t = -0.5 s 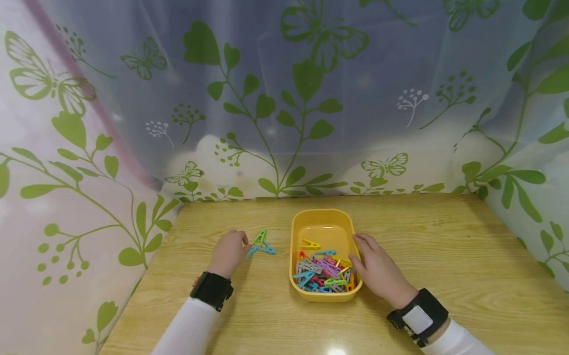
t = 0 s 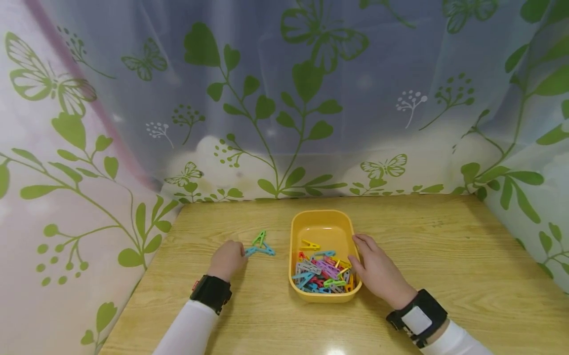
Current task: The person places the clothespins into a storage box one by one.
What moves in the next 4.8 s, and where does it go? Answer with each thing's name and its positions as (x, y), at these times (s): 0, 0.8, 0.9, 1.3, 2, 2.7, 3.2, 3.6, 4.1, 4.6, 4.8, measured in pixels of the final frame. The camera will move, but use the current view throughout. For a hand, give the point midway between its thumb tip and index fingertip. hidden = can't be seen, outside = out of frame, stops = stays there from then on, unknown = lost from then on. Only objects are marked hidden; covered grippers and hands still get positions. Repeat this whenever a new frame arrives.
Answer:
blue clothespin: (250, 252) (256, 231) (264, 230) (322, 256) (352, 280) (343, 286) hidden hidden hidden hidden hidden
left hand: (247, 255) (254, 236) (261, 235) (314, 256) (337, 275) (332, 276) (296, 242) (267, 236) (264, 245) (262, 249) (261, 251)

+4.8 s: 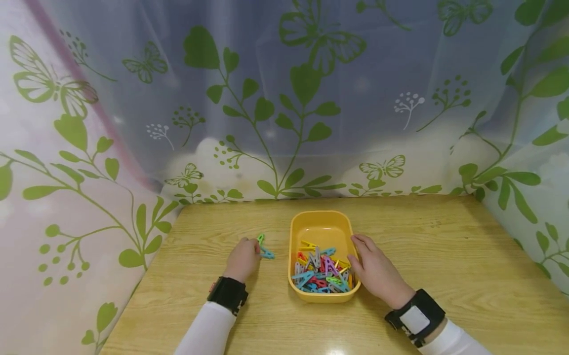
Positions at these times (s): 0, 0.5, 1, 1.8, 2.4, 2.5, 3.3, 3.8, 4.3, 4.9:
blue clothespin: (267, 253) (269, 245) (295, 251) (310, 265) (313, 271) hidden hidden hidden hidden hidden
left hand: (260, 251) (264, 247) (289, 253) (301, 265) (295, 257) (286, 251) (258, 248) (257, 247) (253, 244) unknown

